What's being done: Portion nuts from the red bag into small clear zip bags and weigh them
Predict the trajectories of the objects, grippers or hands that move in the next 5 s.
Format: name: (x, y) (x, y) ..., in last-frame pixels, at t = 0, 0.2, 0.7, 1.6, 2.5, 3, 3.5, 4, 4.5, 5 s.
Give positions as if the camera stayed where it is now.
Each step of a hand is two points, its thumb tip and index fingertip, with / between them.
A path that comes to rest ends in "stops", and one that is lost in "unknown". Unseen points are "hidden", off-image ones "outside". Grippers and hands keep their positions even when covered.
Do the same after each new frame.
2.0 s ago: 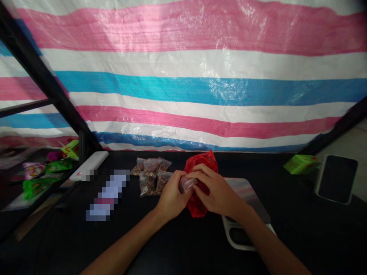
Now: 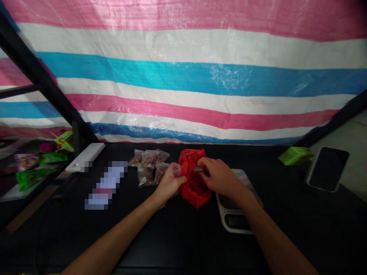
small clear plastic scoop cup: (198, 171) (197, 170) (197, 171) (197, 162) (193, 171) (194, 172) (195, 173) stops
small clear zip bag: (176, 172) (174, 170) (175, 171) (179, 174) (170, 167) (181, 181) (192, 173) (234, 188) stops
left hand: (189, 179)/(182, 169) (187, 176)/(180, 168) (188, 175)/(181, 168) (188, 173)/(185, 171) (179, 165)/(174, 158) (191, 180)/(185, 171) (196, 176)/(198, 171) (199, 193)/(198, 194) (188, 183)/(195, 185) (192, 188)/(197, 193)
right hand: (203, 174)/(199, 170) (205, 174)/(199, 168) (202, 176)/(200, 172) (202, 167)/(200, 161) (195, 174)/(192, 169) (193, 174)/(191, 175) (201, 160)/(202, 152) (229, 169)/(226, 172) (233, 171)/(226, 173) (230, 174)/(220, 176)

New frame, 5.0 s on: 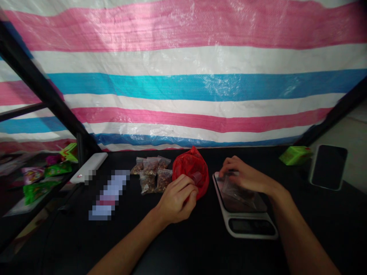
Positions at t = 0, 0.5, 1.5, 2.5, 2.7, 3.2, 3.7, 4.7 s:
small clear zip bag: (237, 191) (238, 192) (196, 185) (197, 181) (197, 181) (195, 180) (197, 180) (168, 159)
left hand: (194, 193)/(199, 198) (194, 192)/(198, 198) (191, 173)/(191, 183) (190, 174)/(191, 176) (191, 175)/(191, 174) (191, 175)/(189, 175) (193, 175)/(190, 177) (163, 157)/(165, 157)
right hand: (231, 178)/(221, 179) (228, 177)/(226, 181) (197, 169)/(196, 163) (199, 170)/(199, 160) (198, 169)/(198, 162) (198, 173)/(197, 167) (196, 173)/(193, 167) (197, 185)/(188, 184)

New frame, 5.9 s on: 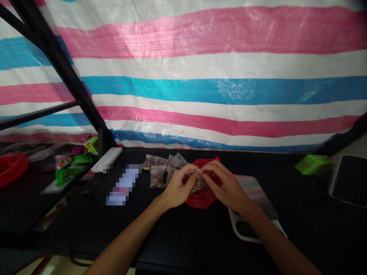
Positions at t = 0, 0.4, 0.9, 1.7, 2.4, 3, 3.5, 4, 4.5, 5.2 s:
red plastic bag of nuts: (202, 186) (202, 186) (198, 192) (196, 199) stops
small clear plastic scoop cup: (206, 189) (206, 186) (203, 183) (203, 183) (203, 183) (205, 191) (210, 165) hidden hidden hidden
small clear zip bag: (197, 181) (178, 168) (191, 193) (182, 179) (174, 169) (178, 172) (185, 167) (190, 177) (195, 160) (190, 164)
left hand: (198, 174)/(202, 173) (186, 164)/(187, 168) (191, 197)/(196, 194) (189, 179)/(194, 179) (179, 165)/(183, 164) (184, 167)/(188, 166) (183, 162)/(188, 160) (193, 171)/(193, 163) (194, 175)/(197, 176) (191, 173)/(194, 180)
right hand: (204, 175)/(201, 171) (203, 192)/(200, 184) (206, 181)/(197, 177) (203, 189)/(200, 183) (196, 170)/(193, 172) (210, 187)/(206, 185) (215, 169)/(206, 158) (195, 174)/(191, 173) (200, 169)/(201, 172) (197, 174)/(195, 174)

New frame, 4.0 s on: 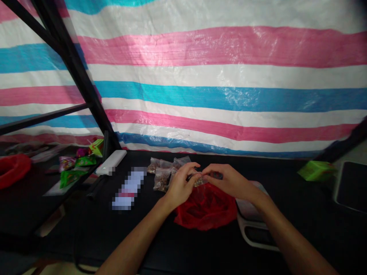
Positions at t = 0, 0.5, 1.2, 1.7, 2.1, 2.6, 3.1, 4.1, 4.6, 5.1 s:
small clear zip bag: (198, 181) (204, 163) (199, 166) (202, 176) (204, 175) (205, 178) (208, 189) (205, 188) (206, 191) (230, 161)
left hand: (200, 174)/(200, 167) (203, 178)/(205, 180) (199, 176)/(202, 184) (194, 182)/(194, 188) (195, 193)/(197, 197) (200, 189)/(197, 185) (211, 212)/(215, 186) (212, 203)/(213, 185) (212, 203)/(213, 192) (188, 167)/(188, 175)
right hand: (204, 177)/(199, 177) (209, 172)/(210, 175) (204, 178)/(202, 178) (210, 177)/(211, 180) (210, 174)/(208, 167) (209, 182)/(206, 168) (211, 191)/(215, 189) (215, 180)/(212, 181) (212, 183)/(210, 186) (241, 156)/(242, 154)

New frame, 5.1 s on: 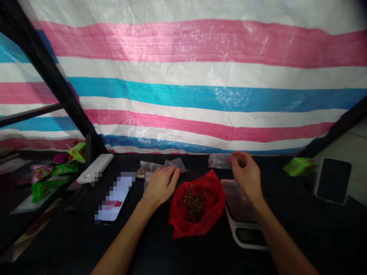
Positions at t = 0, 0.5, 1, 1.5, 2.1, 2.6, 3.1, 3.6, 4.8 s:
red plastic bag of nuts: (196, 205) (198, 207) (195, 215) (193, 212) (189, 208) stops
small clear zip bag: (177, 164) (177, 164) (177, 164) (178, 165) (193, 172) (193, 178) (193, 181) (194, 183) (192, 187)
small clear zip bag: (221, 161) (210, 163) stops
left hand: (179, 169)/(179, 177) (182, 201)/(178, 189) (164, 206)/(178, 199) (173, 163)/(167, 166) (190, 166)/(191, 168) (189, 175)/(185, 177) (196, 180)/(195, 186) (195, 182)/(196, 187) (199, 191)/(193, 181)
right hand: (232, 156)/(233, 153) (212, 171)/(208, 163) (211, 189)/(202, 191) (203, 186)/(199, 184) (202, 174)/(200, 169) (202, 179)/(201, 180) (196, 183)/(195, 184) (200, 184)/(197, 182) (201, 181)/(196, 175)

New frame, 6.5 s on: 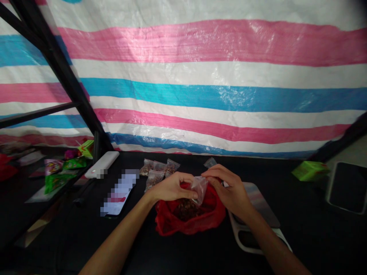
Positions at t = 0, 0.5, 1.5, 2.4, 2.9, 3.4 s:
small clear zip bag: (198, 189) (226, 170) hidden (228, 173) stops
small clear zip bag: (171, 167) (173, 167) (198, 174) (192, 179) (192, 179) (194, 183)
left hand: (200, 198)/(202, 193) (175, 169)/(169, 162) (190, 177)/(200, 168) (194, 174)/(193, 181) (195, 176)/(193, 181) (193, 181)/(191, 186)
right hand: (209, 177)/(201, 178) (236, 165)/(234, 165) (205, 175)/(202, 174) (197, 180)/(194, 180) (196, 181)/(193, 180) (198, 182)/(195, 185)

